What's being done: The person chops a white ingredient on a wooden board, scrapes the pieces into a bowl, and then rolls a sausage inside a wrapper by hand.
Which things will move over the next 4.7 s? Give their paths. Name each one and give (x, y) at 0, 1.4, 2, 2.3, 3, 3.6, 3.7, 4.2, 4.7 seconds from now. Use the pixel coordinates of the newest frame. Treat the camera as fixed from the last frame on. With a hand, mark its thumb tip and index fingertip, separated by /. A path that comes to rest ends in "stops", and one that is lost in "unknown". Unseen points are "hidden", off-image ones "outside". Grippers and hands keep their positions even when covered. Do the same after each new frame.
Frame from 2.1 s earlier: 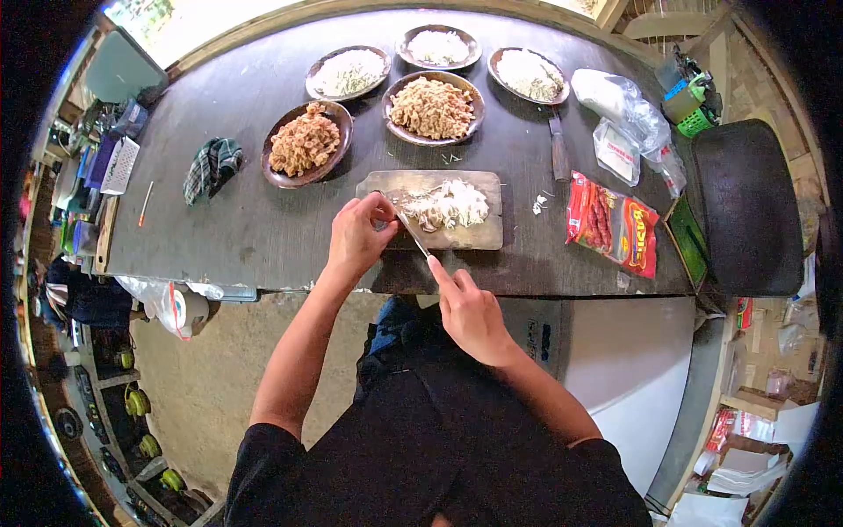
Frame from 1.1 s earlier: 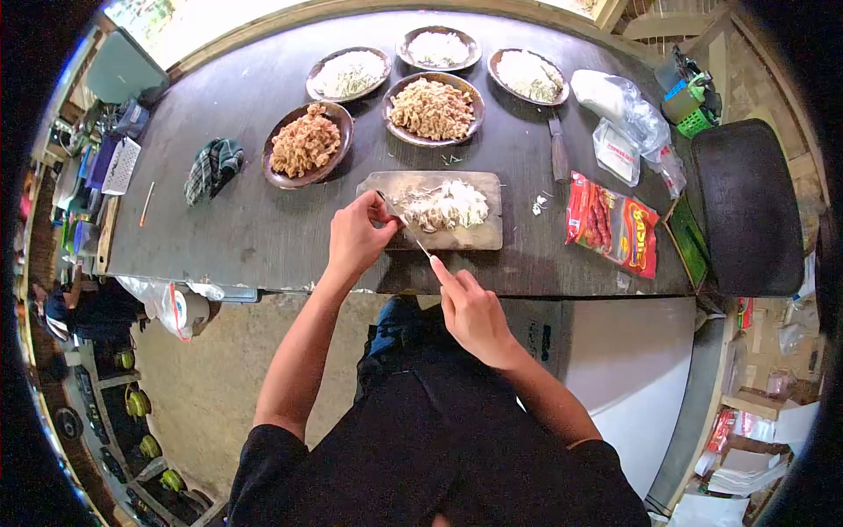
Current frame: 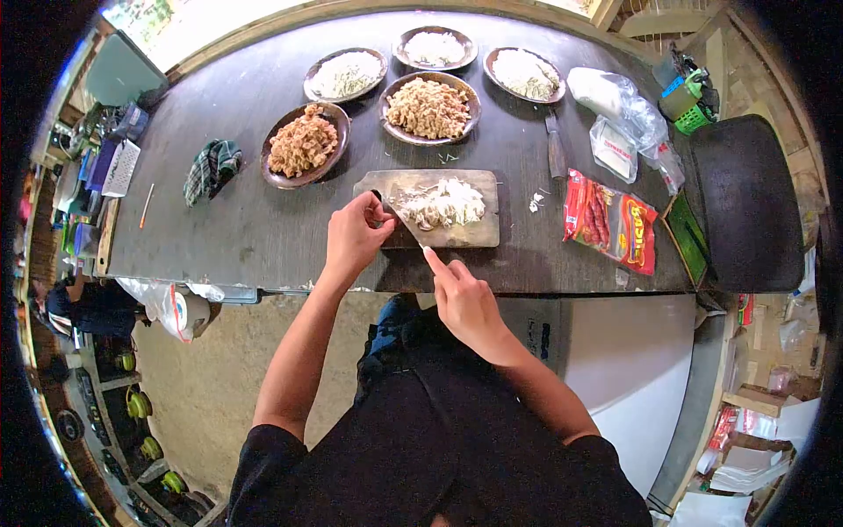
wooden cutting board: (429, 208) (429, 208) (429, 208) (429, 208) (429, 208) (426, 215) (427, 217) (435, 207) (388, 68)
green-handled knife: (415, 238) (418, 244) (421, 242) (415, 243) (489, 252) (490, 203) (497, 209) (524, 198) (446, 66)
pile of chopped white strips: (444, 203) (444, 203) (444, 203) (444, 203) (444, 203) (442, 209) (445, 213) (454, 201) (398, 52)
left hand: (391, 221)/(375, 218) (389, 221)/(372, 220) (389, 221)/(369, 221) (389, 220)/(370, 221) (375, 214)/(364, 209) (369, 225)/(351, 202) (372, 227)/(353, 203) (371, 216)/(361, 186) (340, 81)/(328, 69)
right hand: (438, 284)/(430, 246) (442, 286)/(432, 250) (443, 283)/(434, 247) (438, 284)/(427, 249) (488, 269)/(493, 254) (495, 243)/(503, 235) (500, 248)/(505, 242) (523, 238)/(518, 232) (452, 89)/(458, 72)

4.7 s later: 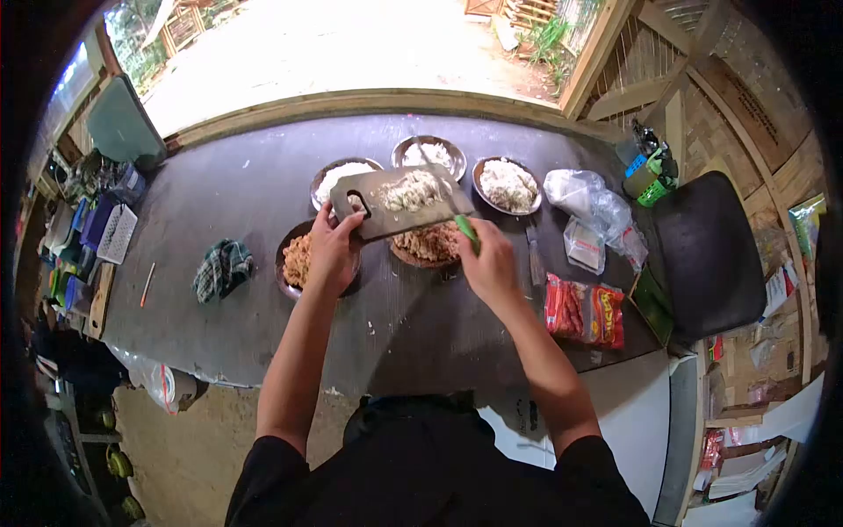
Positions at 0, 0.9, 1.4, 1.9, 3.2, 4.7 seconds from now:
wooden cutting board: (400, 202) (377, 151) (376, 147) (379, 152) (428, 325) (423, 311)
green-handled knife: (456, 211) (416, 157) (399, 158) (427, 163) (515, 287) (508, 293)
pile of chopped white strips: (412, 191) (423, 149) (431, 152) (431, 152) hidden hidden
left hand: (361, 215)/(346, 195) (362, 153)/(340, 139) (356, 152)/(333, 136) (357, 155)/(335, 138) (382, 339)/(369, 306) (508, 297)/(520, 282)
right hand: (461, 233)/(465, 216) (429, 186)/(426, 165) (418, 188)/(413, 164) (435, 185)/(434, 165) (517, 326)/(527, 304) (593, 282)/(592, 269)

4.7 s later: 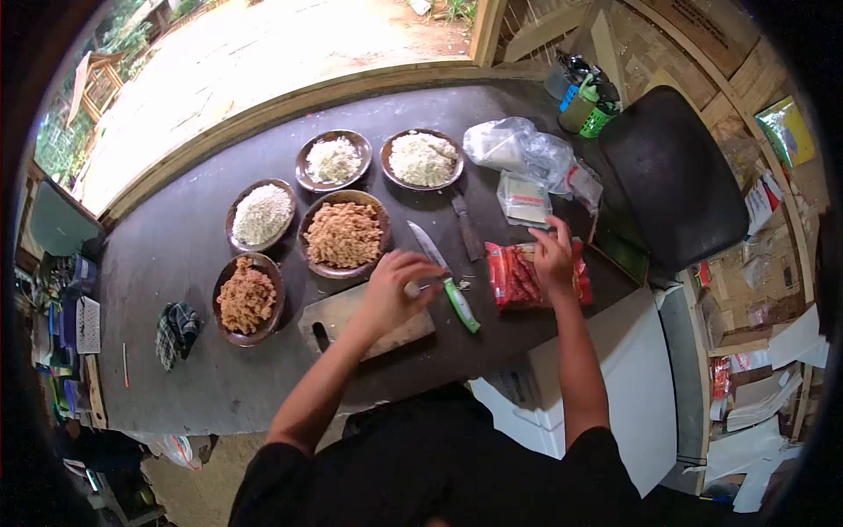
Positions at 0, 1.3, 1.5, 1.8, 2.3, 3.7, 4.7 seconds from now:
pale square wrapper sheet: hidden hidden hidden hidden hidden (533, 203) (496, 246)
left hand: (433, 291)/(441, 272) (512, 213)/(512, 209) (511, 212)/(511, 210) (514, 210)/(513, 209) (513, 209)/(512, 210) (530, 192)/(527, 186) (497, 241)/(483, 232)
right hand: (540, 241)/(535, 227) (537, 216)/(532, 210) (535, 216)/(531, 210) (535, 216)/(531, 212) (534, 217)/(531, 212) (541, 194)/(541, 191) (515, 236)/(509, 225)

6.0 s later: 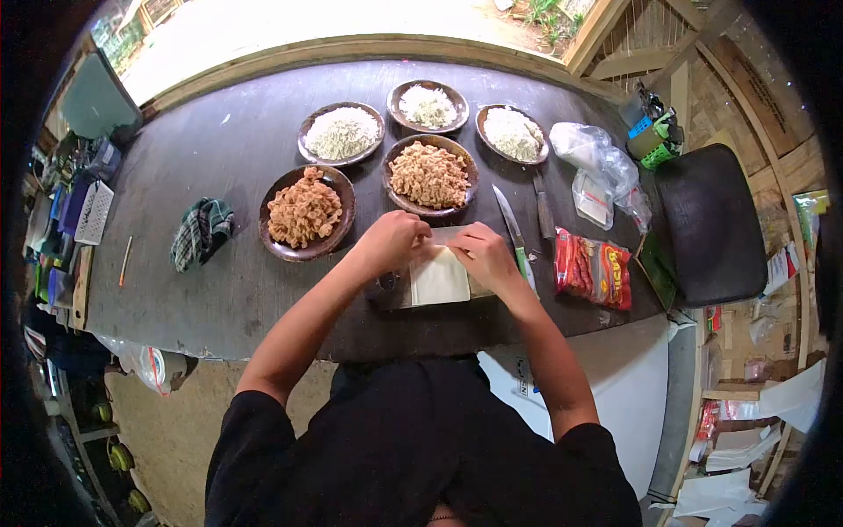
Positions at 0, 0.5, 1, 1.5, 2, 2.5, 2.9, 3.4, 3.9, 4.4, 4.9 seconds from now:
pale square wrapper sheet: (439, 275) (440, 270) (441, 257) (440, 262) (440, 264) stops
left hand: (426, 249)/(423, 242) (421, 248)/(415, 244) (422, 241)/(419, 233) (421, 241)/(421, 240) (439, 234)/(429, 231) (440, 246)/(437, 240) (428, 242)/(427, 238) (419, 247)/(422, 242) (418, 241)/(417, 236) (416, 251)/(418, 252) (427, 247)/(422, 244)
right hand: (453, 249)/(452, 244) (455, 247)/(455, 237) (461, 240)/(460, 232) (461, 242)/(456, 237) (457, 244)/(456, 242) (456, 242)/(453, 237) (465, 247)/(459, 245) (470, 256)/(460, 247) (457, 249)/(453, 244) (456, 253)/(453, 248) (451, 247)/(452, 246)

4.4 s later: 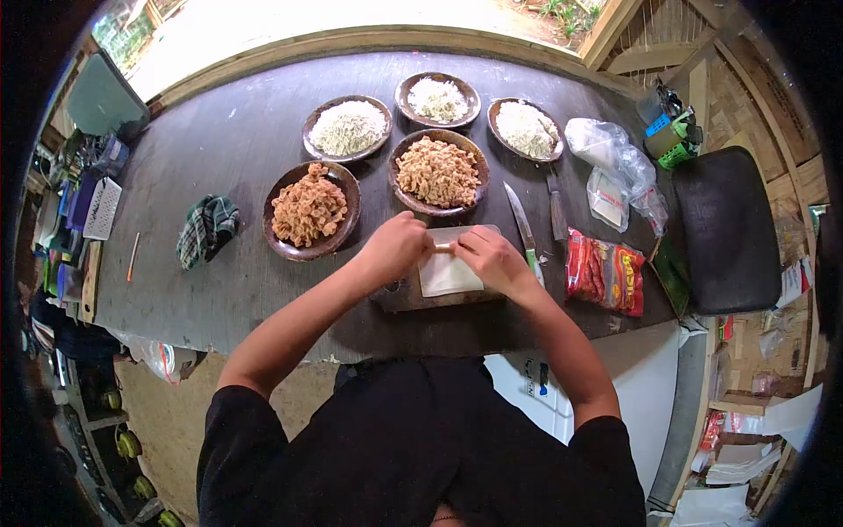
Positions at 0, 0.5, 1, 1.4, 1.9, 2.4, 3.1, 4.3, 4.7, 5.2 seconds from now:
pale square wrapper sheet: (449, 271) (450, 271) (452, 274) (451, 271) (452, 272) (455, 271) (451, 274) (459, 279) stops
left hand: (422, 252)/(424, 253) (434, 248)/(429, 244) (431, 266)/(429, 261) (430, 255)/(429, 252) (429, 255)/(428, 252) (427, 269)/(423, 268) (436, 258)/(435, 257) (443, 275)/(440, 271) (443, 277)/(440, 273) (448, 304)/(452, 287)
right hand: (463, 255)/(460, 249) (458, 248)/(460, 247) (463, 261)/(464, 257) (469, 250)/(465, 244) (476, 259)/(470, 251) (477, 253)/(470, 250) (476, 259)/(471, 254) (480, 273)/(474, 265) (479, 277)/(474, 268) (480, 299)/(474, 283)

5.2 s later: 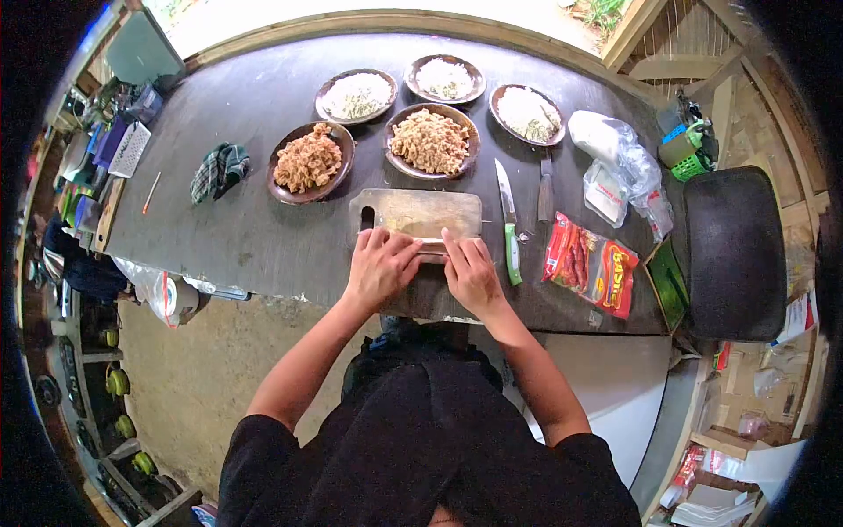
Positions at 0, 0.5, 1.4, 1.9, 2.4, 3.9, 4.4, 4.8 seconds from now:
green-handled knife: (508, 220) (508, 220) (508, 220) (508, 217) (463, 256) (433, 265) stops
pale square wrapper sheet: (429, 244) (428, 244) (435, 240) (445, 239) (413, 231) stops
left hand: (415, 260)/(421, 244) (409, 246)/(418, 237) (425, 247)/(427, 239) (443, 245)/(441, 242) (414, 236)/(408, 235) (410, 243)/(408, 238) stops
right hand: (448, 261)/(443, 244) (449, 259)/(444, 246) (450, 261)/(442, 246) (503, 251)/(513, 226) (473, 291)/(475, 258) (449, 314)/(446, 276) (451, 301)/(446, 265) (447, 308)/(439, 271)

